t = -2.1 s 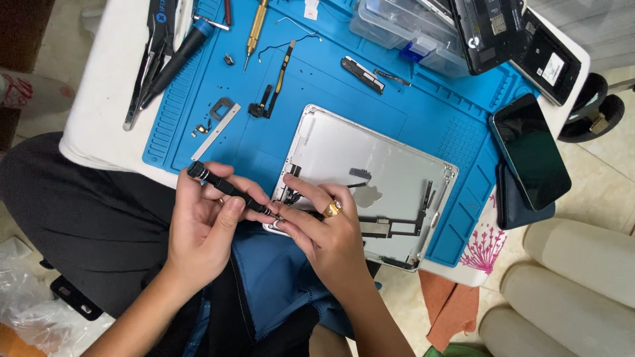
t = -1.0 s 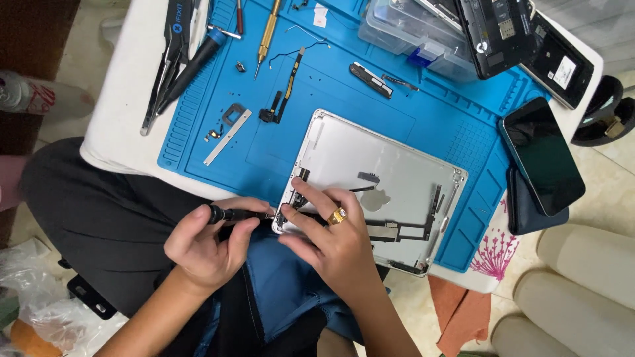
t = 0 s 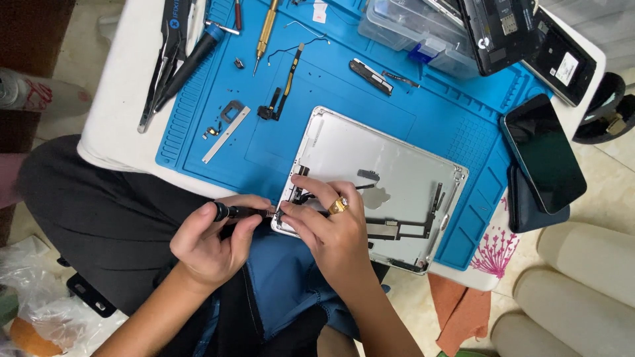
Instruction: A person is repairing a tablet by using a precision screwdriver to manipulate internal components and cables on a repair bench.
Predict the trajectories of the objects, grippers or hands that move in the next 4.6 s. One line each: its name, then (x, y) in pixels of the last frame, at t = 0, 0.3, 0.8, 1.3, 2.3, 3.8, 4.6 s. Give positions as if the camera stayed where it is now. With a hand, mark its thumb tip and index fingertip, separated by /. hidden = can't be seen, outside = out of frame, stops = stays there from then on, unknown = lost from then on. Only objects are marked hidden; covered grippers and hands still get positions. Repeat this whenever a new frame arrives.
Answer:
black precision screwdriver: (240, 212) (243, 213) (249, 218) (246, 217) (235, 188) stops
left hand: (257, 214)/(214, 197) (261, 215)/(221, 199) (268, 221)/(237, 209) (262, 218)/(232, 202) (242, 195)/(200, 165) (246, 197)/(207, 169) (237, 192)/(198, 162)

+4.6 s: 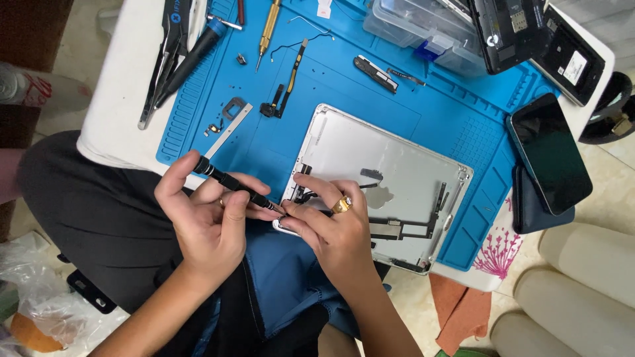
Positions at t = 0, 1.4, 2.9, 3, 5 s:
black precision screwdriver: (236, 185) (246, 213) (265, 234) (264, 236) (223, 153)
left hand: (239, 192)/(199, 161) (258, 215)/(226, 204) (279, 242)/(289, 244) (278, 242)/(288, 243) (216, 143)/(246, 134)
right hand: (280, 219)/(285, 205) (284, 212)/(285, 205) (290, 209)/(287, 203) (288, 210)/(287, 203) unknown

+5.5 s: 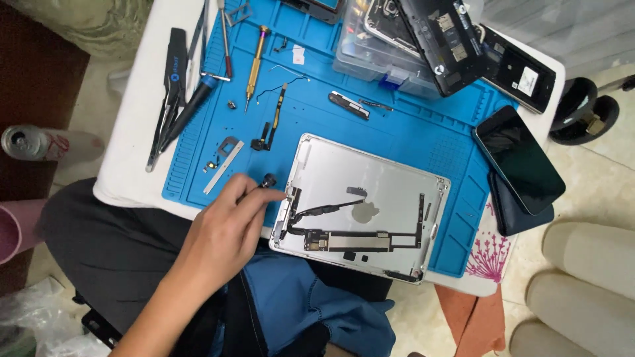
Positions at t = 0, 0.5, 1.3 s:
black precision screwdriver: (254, 192) (250, 202) (262, 216)
left hand: (264, 205)/(282, 191) (267, 218)/(281, 201) (283, 229)/(286, 219)

